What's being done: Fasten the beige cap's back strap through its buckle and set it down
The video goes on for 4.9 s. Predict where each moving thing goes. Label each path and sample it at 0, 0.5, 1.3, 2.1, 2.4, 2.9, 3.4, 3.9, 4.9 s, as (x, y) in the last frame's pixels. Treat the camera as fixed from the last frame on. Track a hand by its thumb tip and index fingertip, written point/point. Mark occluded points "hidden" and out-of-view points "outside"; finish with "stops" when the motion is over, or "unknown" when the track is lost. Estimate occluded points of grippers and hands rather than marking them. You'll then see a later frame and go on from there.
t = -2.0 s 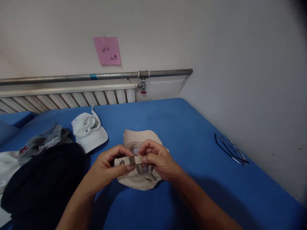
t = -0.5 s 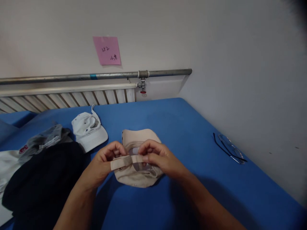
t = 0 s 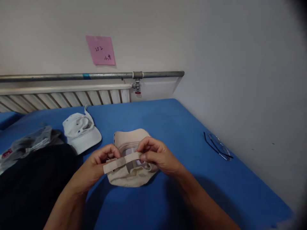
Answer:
left hand: (121, 161)/(118, 160) (115, 156)/(113, 155) (123, 159)/(120, 159) (130, 165)/(121, 162) (130, 167)/(121, 162) (128, 167)/(124, 163) (123, 177)/(126, 162) (123, 174)/(124, 165) (122, 174)/(124, 164)
right hand: (140, 158)/(140, 152) (151, 144)/(149, 143) (134, 165)/(133, 161) (127, 174)/(123, 169) (125, 176)/(127, 170) (132, 165)/(135, 160) (141, 169)/(140, 156) (141, 167)/(143, 156) (136, 170)/(131, 165)

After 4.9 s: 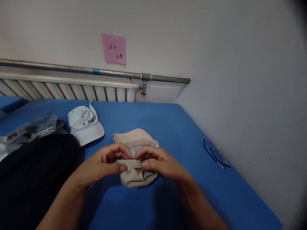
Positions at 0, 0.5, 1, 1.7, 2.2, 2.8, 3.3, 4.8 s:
left hand: (127, 167)/(129, 159) (129, 165)/(129, 159) (129, 165)/(129, 158) (129, 165)/(129, 159) (118, 158)/(121, 150) (129, 156)/(127, 152) (134, 166)/(135, 160) (135, 158)/(133, 150)
right hand: (141, 166)/(136, 161) (135, 169)/(137, 167) (133, 170)/(138, 168) (131, 169)/(139, 168) (143, 152)/(141, 154) (142, 158)/(141, 154) (138, 159)/(137, 154) (143, 160)/(140, 164)

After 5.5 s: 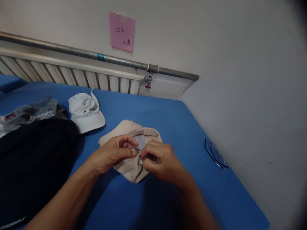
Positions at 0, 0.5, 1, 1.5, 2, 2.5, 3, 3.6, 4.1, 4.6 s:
left hand: (139, 153)/(136, 145) (141, 150)/(135, 144) (140, 153)/(134, 148) (137, 148)/(129, 145) (135, 148)/(127, 144) (137, 156)/(130, 153) (136, 153)/(130, 150) (132, 166)/(130, 162) (131, 168)/(135, 166) (134, 163)/(132, 169)
right hand: (147, 159)/(142, 162) (145, 156)/(143, 161) (144, 156)/(142, 159) (143, 152)/(143, 152) (143, 149)/(143, 149) (141, 170)/(137, 156) (137, 167)/(140, 159) (136, 172)/(138, 164) (137, 168)/(139, 164) (148, 158)/(136, 154)

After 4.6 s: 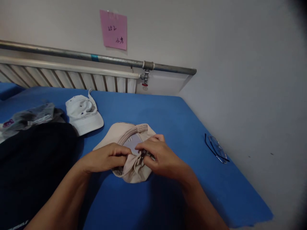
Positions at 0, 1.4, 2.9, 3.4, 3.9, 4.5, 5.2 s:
beige baseball cap: (128, 151) (132, 156) hidden outside (151, 197) (144, 169) (143, 164)
left hand: (132, 161)/(131, 168) (128, 155)/(133, 158) unknown
right hand: (147, 156)/(134, 153) (160, 147)/(163, 150) (198, 214)/(192, 194) outside/(178, 196) unknown

